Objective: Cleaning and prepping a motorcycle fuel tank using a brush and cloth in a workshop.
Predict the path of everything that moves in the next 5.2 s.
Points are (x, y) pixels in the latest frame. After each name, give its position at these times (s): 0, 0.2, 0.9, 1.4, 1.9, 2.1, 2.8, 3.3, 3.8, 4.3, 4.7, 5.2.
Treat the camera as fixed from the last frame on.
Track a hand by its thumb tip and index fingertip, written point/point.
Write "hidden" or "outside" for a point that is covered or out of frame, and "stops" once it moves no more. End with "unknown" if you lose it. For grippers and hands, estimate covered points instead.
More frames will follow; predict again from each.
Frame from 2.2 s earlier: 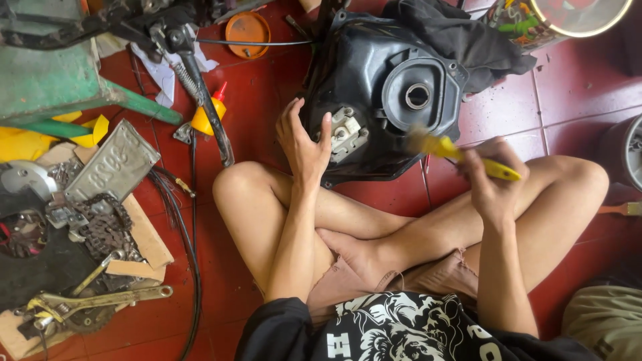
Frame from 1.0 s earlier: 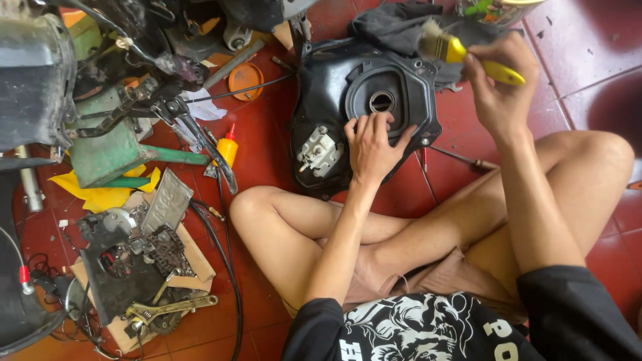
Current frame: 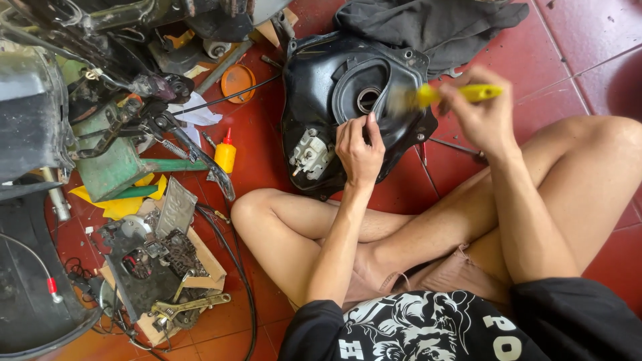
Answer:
yellow-handled paintbrush: (443, 95) (481, 60) (475, 76) (480, 89) (499, 82) (496, 81) (420, 131) (403, 147) (375, 149) (360, 158) (353, 159) (345, 153)
left hand: (371, 116)/(371, 121) (371, 117)/(371, 121) (372, 116)/(372, 120) (368, 102)/(363, 118) (389, 160)/(368, 129) (382, 149)/(374, 130) (370, 102)/(355, 111) (364, 99)/(357, 107) (367, 99)/(351, 110) (368, 97)/(350, 109) (369, 97)/(354, 107) (371, 96)/(358, 107)
right hand: (448, 86)/(457, 92) (478, 62)/(490, 65) (473, 71)/(486, 76) (474, 83)/(486, 88) (511, 67)/(516, 69) (508, 68)/(512, 70) (421, 131)/(433, 130) (401, 147)/(413, 149) (379, 152)/(389, 152) (357, 162)/(363, 159) (358, 170)/(354, 165) (348, 164)/(345, 160)

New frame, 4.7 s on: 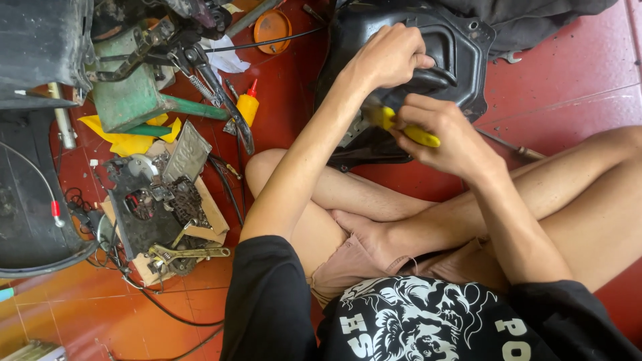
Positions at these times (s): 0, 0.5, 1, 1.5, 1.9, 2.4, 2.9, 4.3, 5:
yellow-handled paintbrush: (399, 124) (392, 116) (407, 126) (385, 149) (384, 156) (387, 161) (386, 157) (562, 35) (559, 62)
black motorcycle fuel tank: (405, 78) (404, 77) (406, 78) (406, 76) (406, 74) (407, 72) (409, 71) (409, 65) (409, 65)
left hand: (426, 62)/(407, 70) (428, 61)/(410, 71) (428, 63)/(414, 67) (432, 59)/(411, 66) (434, 57)/(419, 62) (434, 55)/(419, 62) (435, 56)/(419, 62) (422, 88)/(419, 87) (422, 93)/(420, 92)
right hand: (402, 138)/(400, 131) (392, 130)/(391, 123) (409, 137)/(411, 131) (391, 157)/(389, 152) (390, 155)/(388, 150) (385, 160)/(384, 156) (387, 158)/(388, 154) (557, 50)/(570, 45) (557, 57)/(569, 60)

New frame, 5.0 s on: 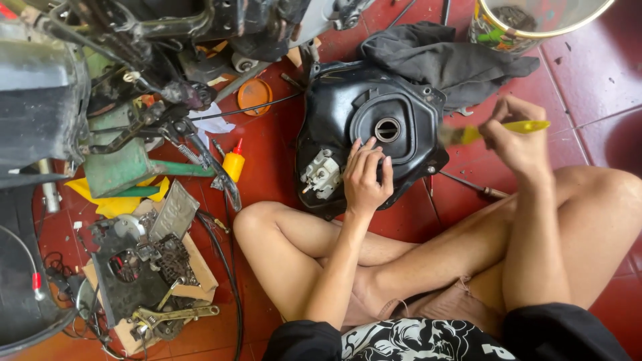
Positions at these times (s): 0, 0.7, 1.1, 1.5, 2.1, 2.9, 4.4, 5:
yellow-handled paintbrush: (490, 131) (500, 110) (377, 46) (361, 59) (350, 50) (302, 120) (312, 153) (311, 136)
left hand: (387, 158)/(385, 158) (319, 174)/(304, 164) (341, 155)/(311, 147) (344, 153)/(315, 144) (329, 161)/(307, 153) (283, 183)/(295, 160) (281, 178)/(297, 156) (274, 181)/(295, 157)
right hand: (488, 128)/(497, 130) (518, 100)/(518, 96) (374, 46)/(376, 43) (364, 56)/(360, 52) (361, 51)/(349, 46) (308, 123)/(301, 117) (312, 157)/(317, 144) (312, 134)/(314, 128)

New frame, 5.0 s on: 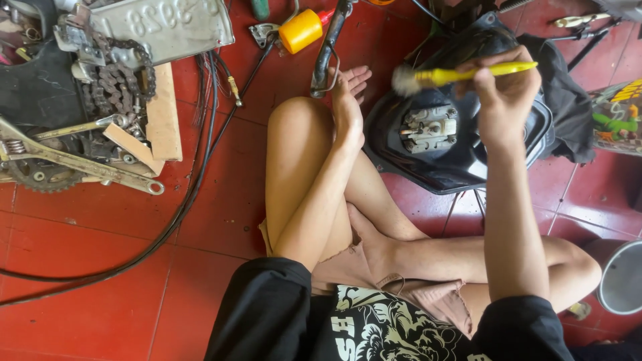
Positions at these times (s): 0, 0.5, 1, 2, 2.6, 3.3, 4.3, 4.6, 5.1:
yellow-handled paintbrush: (461, 74) (522, 85) (465, 175) (593, 173) (605, 199) (557, 210) (580, 123) (620, 90) (556, 72)
left hand: (330, 72)/(366, 68) (352, 72)/(375, 76) (370, 74)/(386, 80) (420, 115)/(411, 77) (419, 114)/(422, 96) (415, 111)/(418, 93) (416, 109)/(417, 91) (419, 111)/(419, 93) (422, 111)/(421, 94)
right hand: (464, 73)/(479, 71) (521, 68)/(537, 68) (476, 165)/(486, 166) (609, 175)/(615, 182) (610, 201)/(612, 208) (572, 204)/(577, 208) (568, 134)/(583, 122) (607, 100)/(622, 88) (553, 80)/(558, 70)

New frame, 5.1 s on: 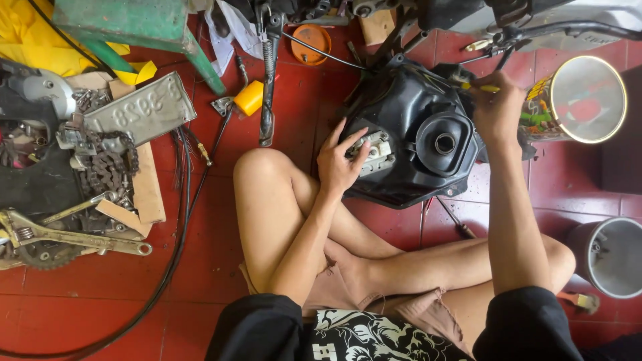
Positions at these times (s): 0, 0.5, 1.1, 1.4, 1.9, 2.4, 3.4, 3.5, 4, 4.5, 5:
yellow-handled paintbrush: (478, 86) (476, 84) (498, 97) (441, 120) (525, 123) (538, 149) (507, 113) (507, 112) (466, 123) (518, 122) (498, 135)
left hand: (368, 145)/(365, 131) (368, 143)/(365, 130) (364, 143)/(360, 128) (354, 138)/(349, 122) (391, 143)/(387, 121) (442, 131)/(439, 98) (446, 156)/(435, 149) (446, 155)/(436, 151) stops
right hand: (478, 93)/(478, 85) (475, 79)/(479, 76) (493, 95)/(496, 92) (451, 121)/(452, 112) (541, 123)/(548, 123) (558, 153)/(560, 155) (508, 116)/(516, 117) (513, 116)/(520, 116) (474, 121)/(482, 119) (528, 120)/(533, 123) (504, 129)/(511, 132)

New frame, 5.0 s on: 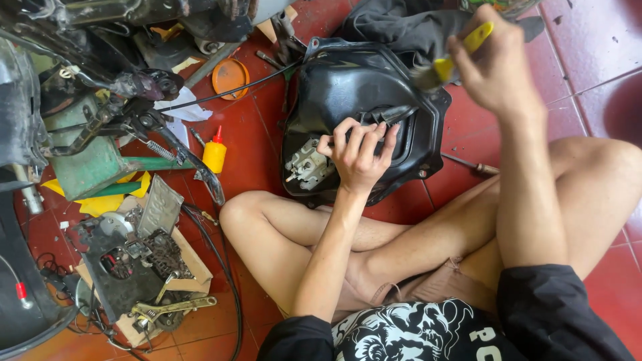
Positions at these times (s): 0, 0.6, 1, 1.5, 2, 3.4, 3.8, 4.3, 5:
yellow-handled paintbrush: (453, 58) (484, 76) (469, 50) (445, 54) (501, 71) (488, 111) (491, 119) (453, 148) (498, 169)
black motorcycle fuel tank: (363, 120) (363, 122) (367, 124) (366, 121) (364, 123) (376, 126) (374, 128) (369, 128) (369, 135)
left hand: (395, 125)/(386, 129) (392, 124)/(384, 130) (396, 126)/(388, 134) (391, 125)/(385, 132) (384, 121)/(372, 100) (392, 126)/(374, 130) (396, 119)/(376, 124) (400, 119)/(381, 119) (401, 116)/(386, 108)
right hand: (457, 46)/(466, 45) (479, 56)/(488, 54) (466, 47)/(478, 42) (442, 51)/(453, 48) (514, 54)/(534, 48) (483, 103)/(498, 103) (494, 101)/(506, 106) (459, 131)/(475, 135) (506, 179)/(503, 180)

